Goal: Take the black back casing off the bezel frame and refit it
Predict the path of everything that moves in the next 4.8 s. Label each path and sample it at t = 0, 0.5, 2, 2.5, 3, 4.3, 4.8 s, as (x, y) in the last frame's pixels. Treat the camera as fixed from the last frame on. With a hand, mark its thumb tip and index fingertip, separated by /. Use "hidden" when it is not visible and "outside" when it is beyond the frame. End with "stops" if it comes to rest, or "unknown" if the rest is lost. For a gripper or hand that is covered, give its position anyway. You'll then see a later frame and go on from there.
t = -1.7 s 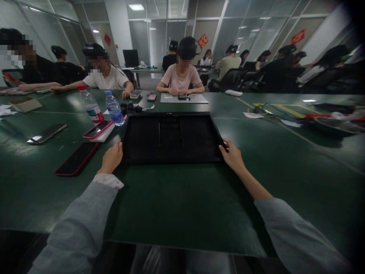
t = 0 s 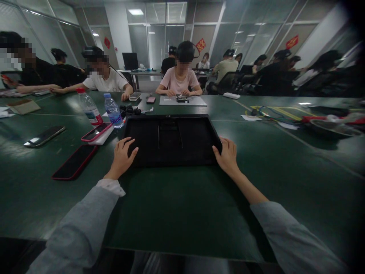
black plastic back casing: (169, 141) (168, 141) (253, 135) (264, 136) (276, 137) stops
black rectangular bezel frame: (169, 140) (169, 140) (253, 133) hidden hidden (171, 147) (170, 148)
left hand: (137, 148)/(135, 140) (122, 146)/(120, 142) (124, 145)/(125, 143) (125, 145)/(126, 144) (125, 145)/(126, 144) (128, 151)/(128, 148) (127, 151)/(126, 147)
right hand: (214, 147)/(219, 136) (218, 151)/(217, 143) (281, 158)/(304, 154) unknown

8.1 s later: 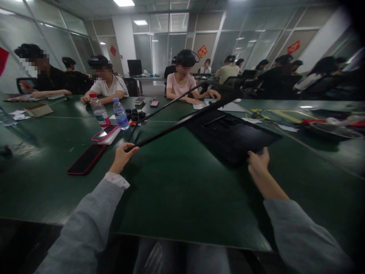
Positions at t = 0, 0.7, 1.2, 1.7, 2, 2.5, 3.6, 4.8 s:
black rectangular bezel frame: (180, 113) (177, 135) (175, 135) (174, 139) stops
left hand: (139, 147)/(134, 147) (143, 153)/(138, 150) (143, 157)/(138, 154) (144, 157)/(141, 153) (132, 145)/(127, 140) (134, 146)/(130, 143) (132, 145)/(127, 138) (150, 156)/(148, 145)

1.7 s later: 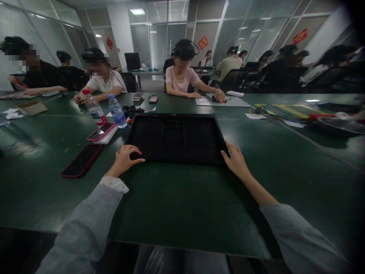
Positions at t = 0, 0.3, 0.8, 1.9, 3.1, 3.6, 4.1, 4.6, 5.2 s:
left hand: (143, 157)/(139, 153) (129, 144)/(125, 139) (131, 145)/(128, 142) (129, 145)/(123, 137) (148, 156)/(146, 145) (148, 156)/(145, 144) (148, 155)/(145, 141) (154, 158)/(156, 148) (133, 143)/(134, 140)
right hand: (223, 150)/(224, 140) (222, 149)/(223, 141) (226, 148)/(226, 141) (223, 149)/(225, 139) (208, 154)/(205, 146) (208, 154)/(206, 145) (208, 153)/(217, 136) (206, 154)/(206, 143) (214, 149)/(215, 139)

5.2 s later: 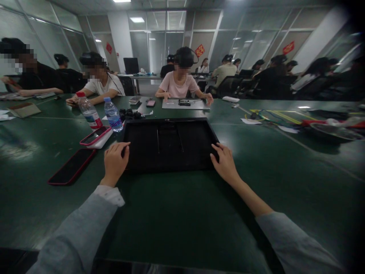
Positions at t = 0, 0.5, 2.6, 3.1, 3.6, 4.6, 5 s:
black plastic back casing: (169, 145) (170, 146) hidden hidden (275, 143) stops
black rectangular bezel frame: (169, 145) (170, 145) hidden hidden (280, 116) (176, 144) (175, 150)
left hand: (128, 148)/(130, 144) (125, 148)/(122, 144) (125, 150)/(126, 148) (125, 150)/(126, 148) (124, 150)/(125, 148) (126, 151)/(123, 146) (124, 155)/(129, 149)
right hand: (212, 155)/(212, 145) (215, 153)/(219, 147) unknown

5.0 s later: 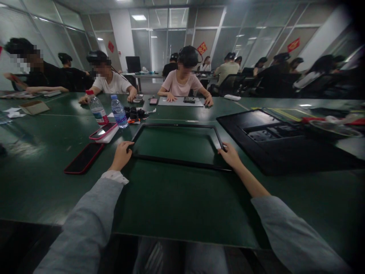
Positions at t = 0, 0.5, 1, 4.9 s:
black rectangular bezel frame: (178, 145) (180, 143) (177, 141) (180, 105)
left hand: (131, 150)/(135, 143) (146, 157)/(144, 153) (146, 157)/(142, 154) (137, 142)/(133, 141)
right hand: (218, 149)/(219, 143) (225, 143)/(223, 141) (220, 145)/(220, 141) unknown

